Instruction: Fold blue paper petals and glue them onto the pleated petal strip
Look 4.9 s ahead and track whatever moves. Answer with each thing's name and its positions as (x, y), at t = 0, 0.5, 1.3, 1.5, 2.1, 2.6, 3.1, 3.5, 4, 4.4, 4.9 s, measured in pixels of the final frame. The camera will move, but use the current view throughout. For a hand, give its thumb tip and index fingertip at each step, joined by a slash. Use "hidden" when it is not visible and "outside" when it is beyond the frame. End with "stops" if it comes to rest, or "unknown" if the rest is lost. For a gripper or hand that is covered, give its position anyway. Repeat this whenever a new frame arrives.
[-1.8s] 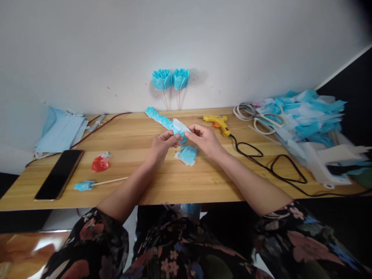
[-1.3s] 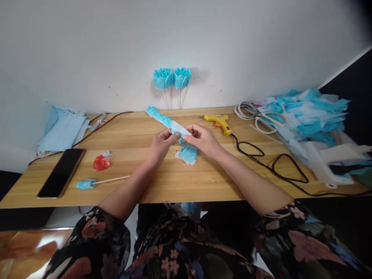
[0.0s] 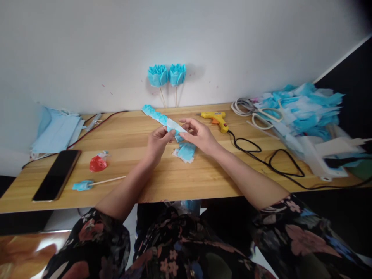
blue and white paper petal piece: (175, 127) (176, 129) (174, 127) (173, 127) (184, 137) (185, 137) (186, 140) (187, 144) (184, 138) stops
left hand: (177, 131)/(173, 137) (177, 132)/(174, 139) (175, 130)/(172, 137) (175, 130)/(171, 136) (188, 142)/(181, 145) (189, 143)/(183, 147) (185, 141)/(179, 147) (186, 142)/(182, 148) (182, 139)/(177, 145) stops
right hand: (179, 135)/(177, 122) (181, 135)/(176, 121) (181, 133)/(177, 119) (184, 129)/(180, 116) (182, 134)/(176, 122) (185, 137)/(176, 124) (186, 126)/(180, 120) (184, 132)/(179, 122) (190, 119)/(184, 118) (183, 129)/(179, 126) (189, 119)/(185, 119)

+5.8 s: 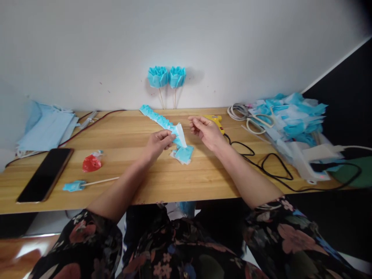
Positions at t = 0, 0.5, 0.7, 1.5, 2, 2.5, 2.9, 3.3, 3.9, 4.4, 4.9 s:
blue and white paper petal piece: (180, 136) (181, 143) (180, 141) (178, 135) stops
right hand: (192, 119)/(189, 119) (180, 134)/(183, 136) (180, 132)/(183, 135) (184, 125)/(180, 122) (179, 136)/(176, 124) (180, 138)/(176, 125) (181, 138)/(176, 125) (178, 141)/(174, 123) (179, 138)/(176, 122) (179, 138)/(175, 123) (180, 133)/(177, 122)

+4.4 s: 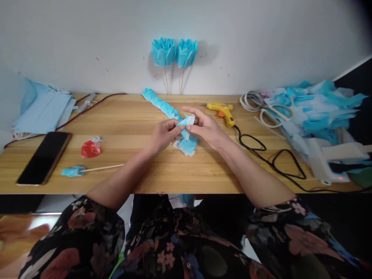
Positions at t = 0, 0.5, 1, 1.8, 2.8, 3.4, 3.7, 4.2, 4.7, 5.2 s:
blue and white paper petal piece: (187, 125) (185, 124) (185, 124) (187, 129) (184, 132) (181, 128) (181, 126) (180, 124) (178, 123) (177, 121)
left hand: (186, 127)/(182, 131) (183, 125)/(180, 130) (183, 126)/(180, 130) (187, 130)/(182, 135) (186, 129)/(182, 133) (181, 124)/(179, 129) (180, 122)/(178, 128) (180, 120)/(177, 126) (178, 119)/(176, 126) (177, 118)/(174, 125)
right hand: (184, 128)/(181, 109) (186, 122)/(183, 109) (187, 123)/(184, 108) (186, 127)/(182, 113) (186, 125)/(183, 113) (190, 113)/(186, 102) (195, 110)/(192, 103) (187, 117)/(191, 126) (191, 111)/(193, 122) (190, 116)/(188, 110)

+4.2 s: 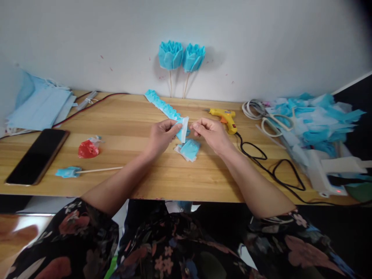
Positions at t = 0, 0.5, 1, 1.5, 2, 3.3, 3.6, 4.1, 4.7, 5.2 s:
blue and white paper petal piece: (183, 129) (181, 127) (180, 125) (180, 128) (180, 127) (183, 128) (187, 134) (189, 134) (186, 132) (184, 132)
left hand: (183, 124)/(180, 131) (182, 123)/(179, 130) (180, 122)/(177, 129) (181, 123)/(178, 131) (181, 122)/(177, 129) (183, 125)/(181, 131) (188, 131)/(185, 135) (191, 127)/(186, 139) (187, 131)/(185, 138) (187, 129)/(183, 137)
right hand: (191, 122)/(194, 131) (196, 117)/(196, 127) (194, 121)/(192, 115) (213, 105)/(210, 127) (201, 113)/(203, 123) (193, 123)/(189, 125) (190, 125)/(188, 128) (191, 124)/(193, 127) (191, 126)/(188, 127) (193, 128)/(183, 126)

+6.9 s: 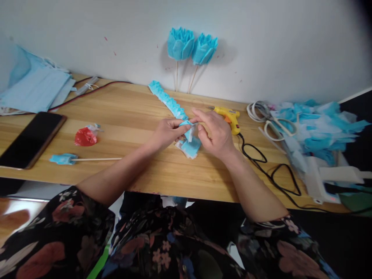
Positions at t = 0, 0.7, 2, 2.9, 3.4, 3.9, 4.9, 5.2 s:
left hand: (191, 126)/(189, 133) (190, 121)/(184, 130) (191, 122)/(187, 128) (191, 126)/(189, 130) (192, 124)/(190, 129) (186, 121)/(183, 124) (188, 120)/(186, 123) (189, 121)/(186, 124)
right hand: (200, 127)/(188, 109) (198, 128)/(186, 107) (194, 127)/(197, 129) (192, 129)/(197, 131) (194, 128)/(198, 130) (199, 121)/(196, 109) (190, 126)/(191, 125) (190, 125)/(194, 124)

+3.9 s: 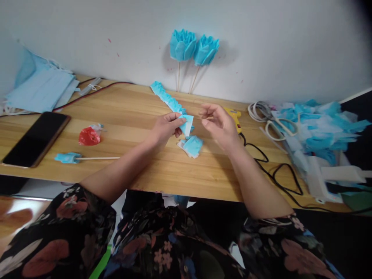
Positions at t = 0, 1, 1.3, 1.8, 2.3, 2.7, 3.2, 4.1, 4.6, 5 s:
blue and white paper petal piece: (187, 124) (188, 122) (189, 122) (191, 122) stops
left hand: (187, 120)/(184, 123) (190, 120)/(188, 123) (191, 121)/(188, 124) (192, 121)/(190, 127) (194, 126)/(191, 122) (191, 123)/(186, 125) (191, 125)/(188, 128) (193, 123)/(188, 125) (191, 126)/(186, 127) (194, 129)/(189, 131)
right hand: (200, 121)/(198, 109) (192, 125)/(193, 124) (191, 125)/(195, 123) (191, 124)/(195, 115) (195, 121)/(196, 119) (192, 123)/(192, 116) (193, 123)/(191, 113) (194, 123)/(191, 113) (196, 120)/(192, 114) (196, 119)/(194, 112)

